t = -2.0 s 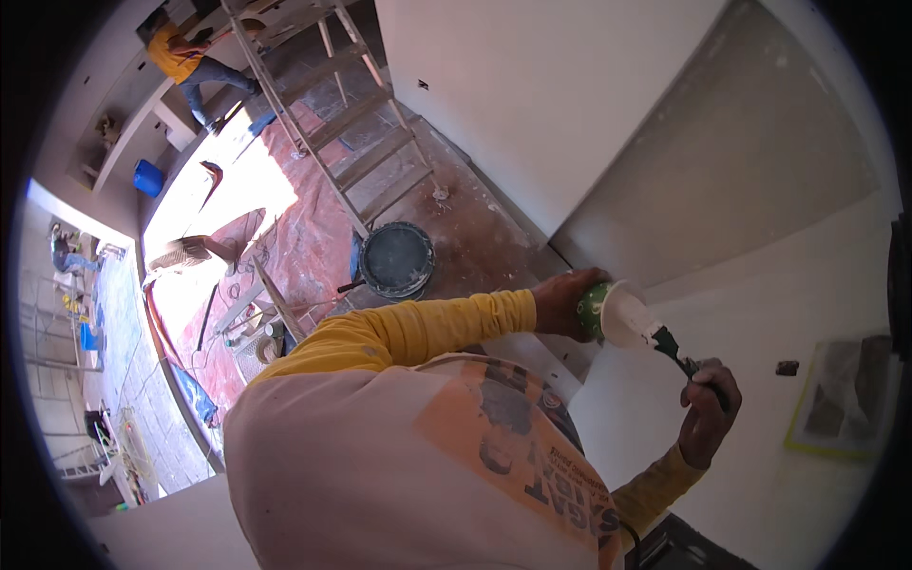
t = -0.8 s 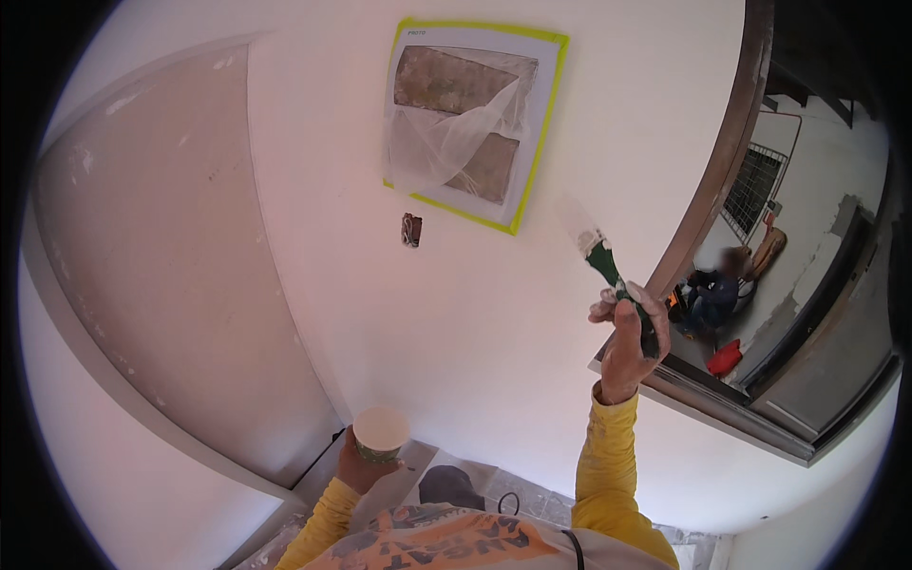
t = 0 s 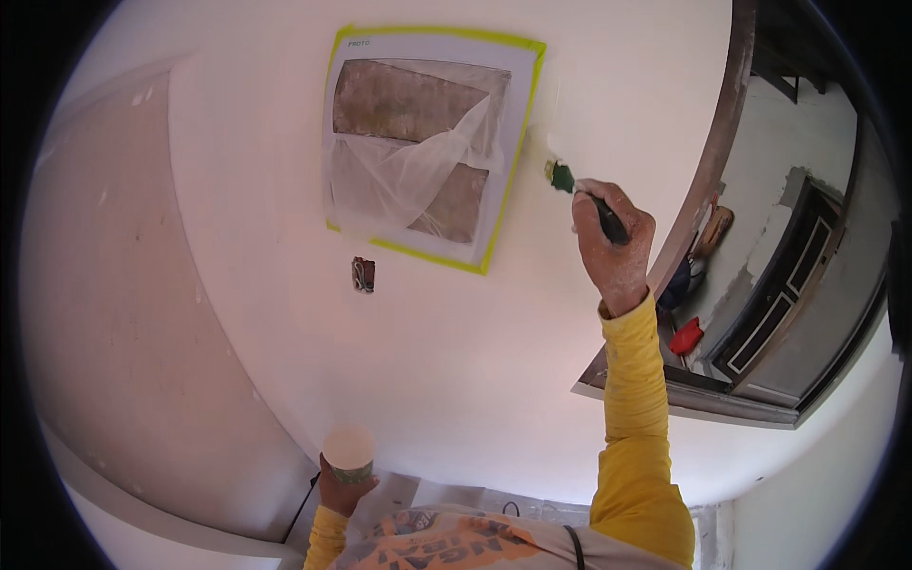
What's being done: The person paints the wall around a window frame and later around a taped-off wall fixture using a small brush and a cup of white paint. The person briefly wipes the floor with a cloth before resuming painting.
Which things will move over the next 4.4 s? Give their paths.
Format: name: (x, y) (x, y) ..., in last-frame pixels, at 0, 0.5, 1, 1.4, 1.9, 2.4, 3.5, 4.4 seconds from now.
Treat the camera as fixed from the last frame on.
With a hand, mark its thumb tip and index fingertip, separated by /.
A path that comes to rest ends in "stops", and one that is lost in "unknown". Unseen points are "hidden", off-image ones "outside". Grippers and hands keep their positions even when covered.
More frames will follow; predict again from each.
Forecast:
green-handled paintbrush: (573, 187) (598, 79) (589, 89) (546, 234) (600, 102) (533, 261) (635, 85) (619, 80)
green paper cup of white paint: (349, 453) (346, 450) (342, 443) (346, 447) (353, 439) (358, 439) (365, 440) (370, 438)
left hand: (378, 479)/(342, 448) (373, 479)/(341, 441) (369, 470)/(339, 433) (370, 474)/(341, 437) (377, 467)/(353, 431) (383, 470)/(359, 429) (388, 469)/(360, 427) (397, 467)/(369, 426)
right hand: (584, 188)/(581, 179) (613, 76)/(606, 74) (597, 95)/(592, 91) (549, 252)/(552, 240) (606, 118)/(600, 111) (535, 287)/(540, 266) (618, 120)/(623, 95) (623, 92)/(621, 89)

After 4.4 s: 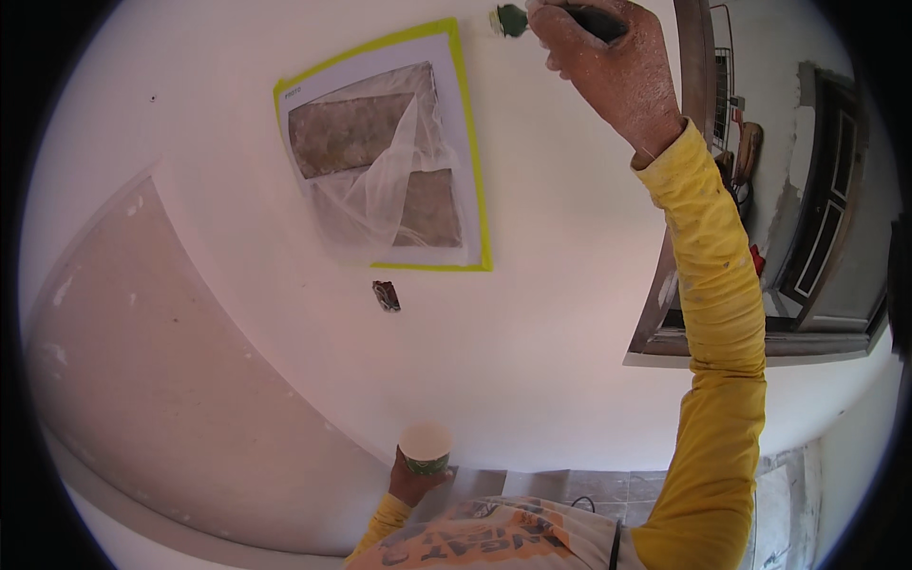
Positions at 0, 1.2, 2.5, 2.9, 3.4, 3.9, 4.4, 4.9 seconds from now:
green-handled paintbrush: (527, 20) (434, 367) (392, 306) (380, 310) (434, 315) (373, 304) (363, 295) (498, 322)
green paper cup of white paint: (425, 449) (427, 470) (397, 499) stops
left hand: (453, 473)/(423, 437) (447, 495)/(413, 460) (419, 518)/(388, 493) (414, 520)/(382, 497) (421, 517)/(390, 492) (420, 519)/(386, 499) (425, 520)/(392, 495) (421, 520)/(392, 492)
right hand: (536, 32)/(537, 29) (449, 393)/(433, 383) (391, 326)/(392, 315) (373, 332)/(376, 319) (431, 340)/(428, 331) (372, 329)/(369, 317) (370, 320)/(365, 311) (495, 350)/(488, 341)

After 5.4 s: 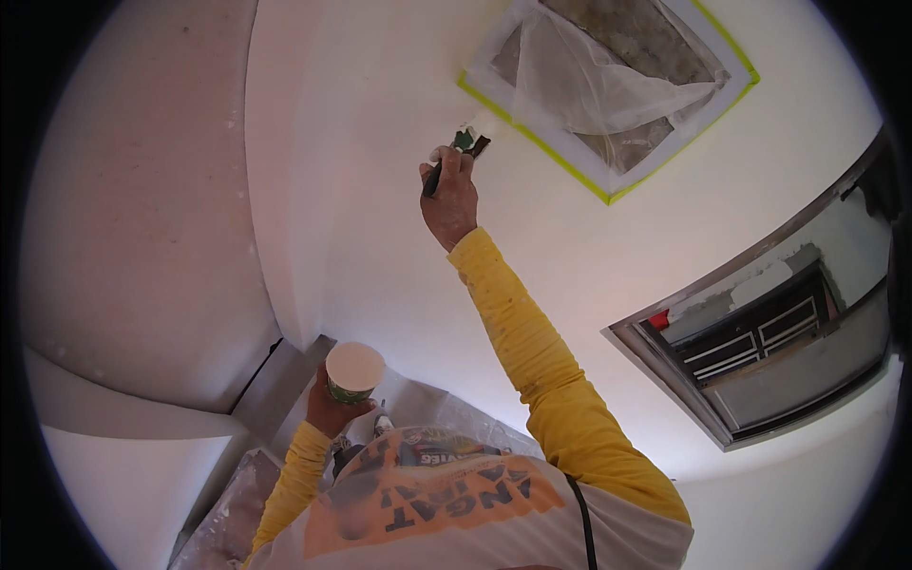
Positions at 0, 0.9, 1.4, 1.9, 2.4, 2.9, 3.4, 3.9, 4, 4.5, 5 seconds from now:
green-handled paintbrush: (459, 147) (518, 309) (551, 373) (607, 316) (794, 52) (802, 71) outside outside outside outside outside
green paper cup of white paint: (353, 372) (393, 358) (474, 358) (510, 312) (441, 301) (388, 295) (390, 294) (381, 302) (379, 305) (378, 308) (378, 314)
left hand: (375, 405)/(343, 358) (410, 394)/(374, 341) (489, 396)/(463, 338) (527, 356)/(491, 291) (465, 339)/(422, 288) (411, 325)/(375, 287) (413, 324)/(376, 285) (404, 330)/(367, 295) (402, 333)/(363, 297) (402, 337)/(365, 301) (402, 343)/(366, 304)
right hand: (431, 171)/(442, 157) (542, 306)/(531, 298) (558, 385)/(550, 372) (646, 316)/(635, 310) (808, 66)/(801, 60) (810, 62)/(810, 68) outside outside outside unknown

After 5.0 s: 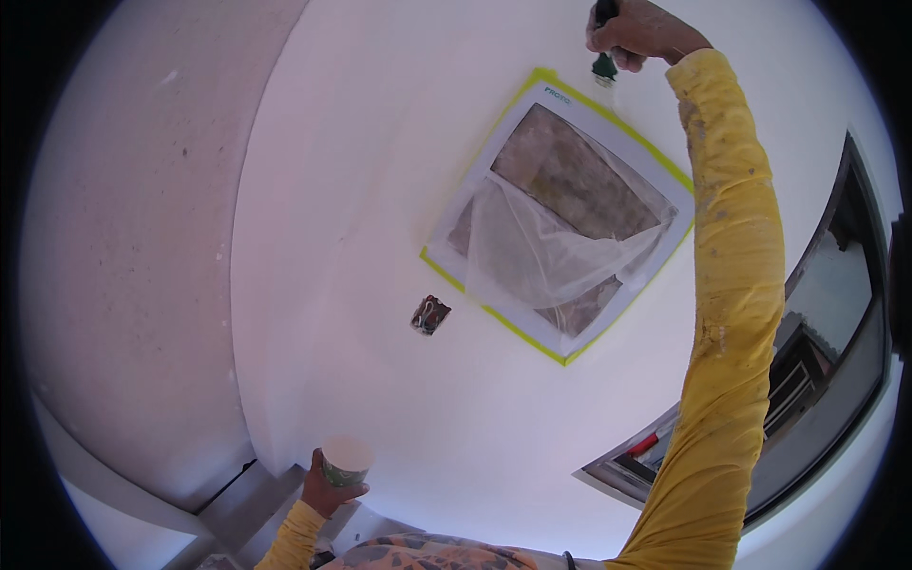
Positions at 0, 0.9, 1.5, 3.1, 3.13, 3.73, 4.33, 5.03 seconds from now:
green-handled paintbrush: (604, 60) (760, 209) (763, 193) (676, 116) (687, 127) (625, 74) (798, 261) (499, 522)
green paper cup of white paint: (346, 462) (390, 468) (389, 469) (332, 465) (332, 465) (330, 466) (339, 476) (380, 535)
left hand: (369, 490)/(335, 451) (406, 497)/(383, 452) (406, 499)/(380, 456) (353, 496)/(323, 455) (353, 496)/(324, 454) (351, 494)/(322, 453) (365, 507)/(334, 460) (401, 565)/(369, 522)
right hand: (604, 43)/(615, 46) (766, 196)/(769, 193) (762, 175)/(768, 181) (684, 98)/(684, 109) (698, 113)/(698, 124) (640, 58)/(639, 74) (813, 257)/(809, 257) (522, 519)/(512, 517)

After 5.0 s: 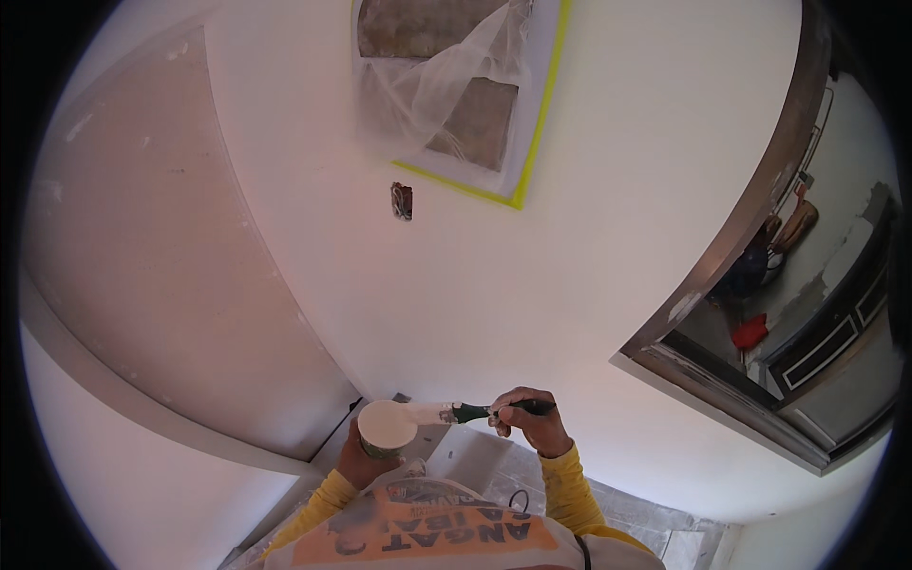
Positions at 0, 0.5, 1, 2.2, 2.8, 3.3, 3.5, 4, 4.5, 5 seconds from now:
green-handled paintbrush: (475, 412) (467, 399) (627, 186) (664, 52) (704, 16) (669, 136) (675, 159) (618, 223) (575, 274) (459, 283)
green paper cup of white paint: (385, 429) (379, 424) (309, 439) (304, 432) (319, 429) (327, 434) (329, 434) (328, 439) (323, 440) (312, 441)
left hand: (405, 463)/(376, 415) (395, 459)/(355, 407) (332, 467)/(300, 428) (326, 462)/(298, 423) (340, 462)/(314, 420) (346, 467)/(321, 423) (349, 470)/(324, 425) (349, 472)/(322, 429) (342, 473)/(316, 431) (331, 471)/(305, 430)
right hand: (502, 411)/(494, 408) (503, 411)/(496, 388) (630, 224)/(655, 206) (697, 44)/(696, 46) (709, 26)/(706, 27) (667, 153)/(669, 147) (666, 181)/(667, 174) (618, 241)/(621, 235) (546, 298)/(551, 288) (458, 308)/(452, 295)

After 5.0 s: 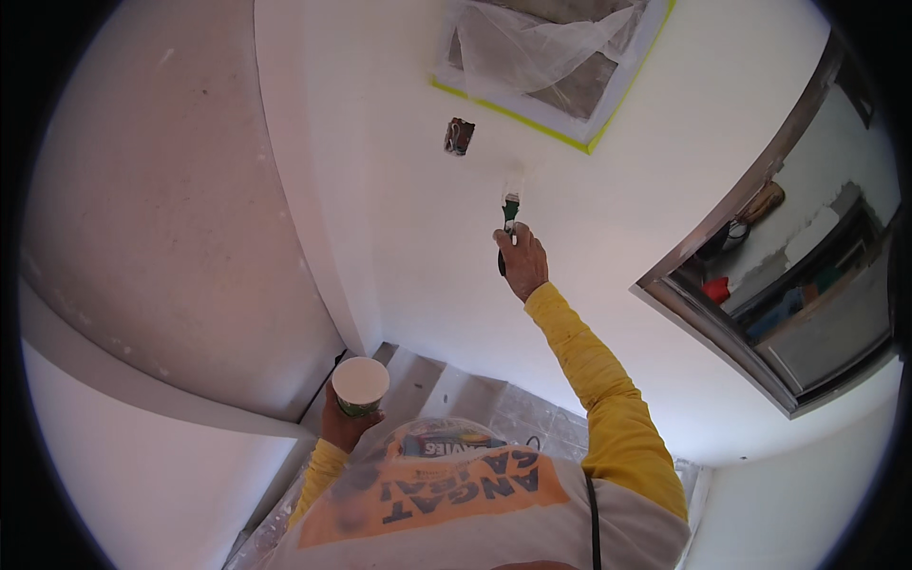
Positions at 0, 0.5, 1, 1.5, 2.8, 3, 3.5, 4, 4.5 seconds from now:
green-handled paintbrush: (510, 215) (487, 171) (437, 152) (352, 260) (369, 325) (373, 317) (377, 288) (376, 299) (345, 273)
green paper cup of white paint: (359, 386) (343, 393) (322, 399) (319, 393) (384, 327) (384, 326) (381, 324) (368, 329) (333, 302)
left hand: (385, 416)/(348, 376) (370, 421)/(333, 386) (349, 426)/(312, 392) (344, 417)/(306, 385) (403, 350)/(356, 326) (407, 347)/(360, 325) (399, 349)/(356, 317) (372, 353)/(351, 315) (347, 325)/(324, 291)
right hand: (508, 238)/(504, 226) (481, 200)/(477, 187) (432, 181)/(424, 171) (350, 264)/(352, 264) (378, 316)/(365, 310) (384, 314)/(373, 310) (384, 286)/(379, 279) (380, 289)/(381, 287) (352, 262)/(353, 263)

